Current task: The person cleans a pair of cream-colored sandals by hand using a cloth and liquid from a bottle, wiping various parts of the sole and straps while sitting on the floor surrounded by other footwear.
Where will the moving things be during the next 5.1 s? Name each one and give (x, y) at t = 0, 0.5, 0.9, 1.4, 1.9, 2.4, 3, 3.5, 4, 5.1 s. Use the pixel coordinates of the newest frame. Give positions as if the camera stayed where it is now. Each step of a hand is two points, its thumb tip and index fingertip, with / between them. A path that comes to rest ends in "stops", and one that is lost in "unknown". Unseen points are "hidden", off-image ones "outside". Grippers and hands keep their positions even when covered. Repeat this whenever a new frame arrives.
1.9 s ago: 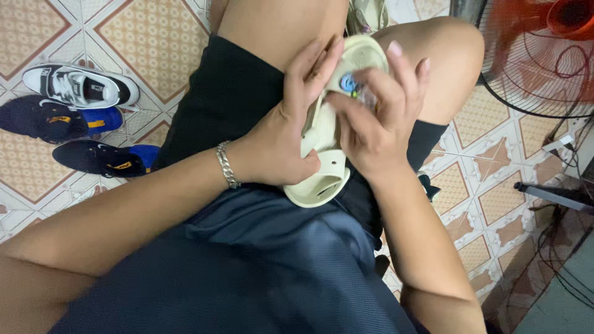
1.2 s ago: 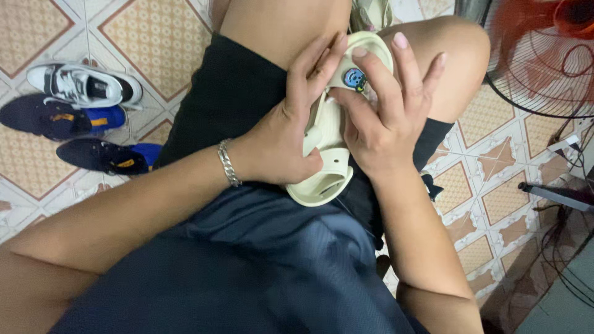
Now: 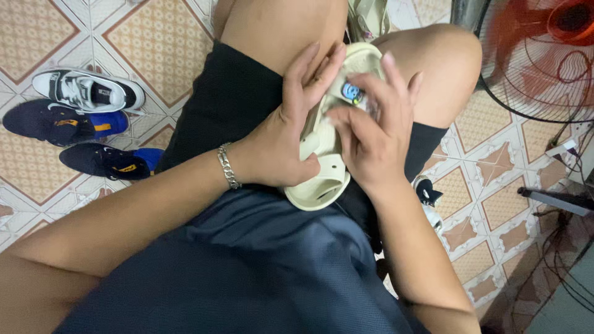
small crumpled white cloth: (328, 119) (325, 98) (328, 94) (319, 113) (321, 126) (329, 98) (322, 132) (323, 100) (318, 138) (323, 128)
right hand: (332, 110)/(334, 115) (336, 96)/(337, 97) (338, 95)/(339, 96) (329, 106)/(327, 106) (332, 115)/(327, 118) (342, 101)/(340, 104) (334, 116)/(327, 118) (343, 101)/(335, 102) (322, 129)/(323, 131) (330, 125)/(327, 122)

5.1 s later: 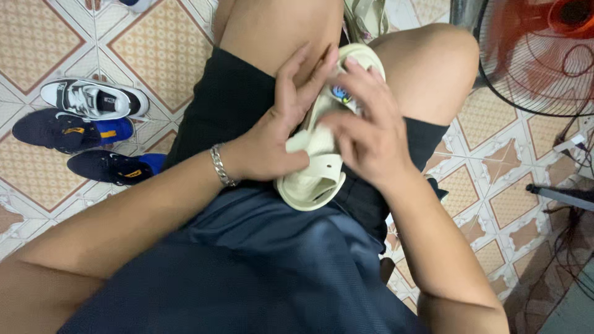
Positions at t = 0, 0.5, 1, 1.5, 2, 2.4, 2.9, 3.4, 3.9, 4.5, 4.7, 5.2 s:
cream sandal with cartoon charms: (326, 129) (325, 123) (325, 128) (326, 130) (323, 130) (338, 127) (349, 117) (343, 115) stops
small crumpled white cloth: (320, 129) (313, 135) (314, 133) (315, 131) (315, 128) (435, 136) (439, 122) (357, 118) (353, 131) (354, 130) (355, 128) (356, 124)
left hand: (309, 150)/(306, 47) (299, 150)/(306, 42) (307, 151)/(316, 50) (314, 151)/(312, 52) (314, 149)/(309, 49) (333, 151)/(330, 59) (348, 171)/(361, 131) (333, 163)/(323, 163) (335, 167)/(326, 165) (331, 166)/(325, 166) stops
right hand: (327, 126)/(323, 123) (326, 122)/(321, 118) (336, 125)/(328, 122) (336, 106)/(335, 102) (323, 129)/(322, 128) (438, 143)/(438, 123) (449, 130)/(439, 116) (363, 126)/(367, 118) (363, 139)/(359, 129) (361, 133)/(358, 131) (357, 140)/(356, 136) (356, 148)/(350, 136)

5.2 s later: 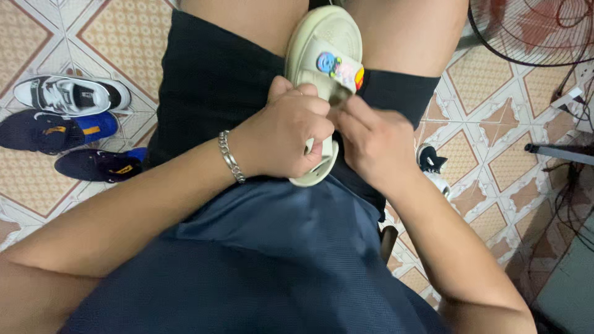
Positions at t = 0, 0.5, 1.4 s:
right hand: (343, 127)/(334, 115) (353, 107)/(345, 103) (344, 106)/(341, 107)

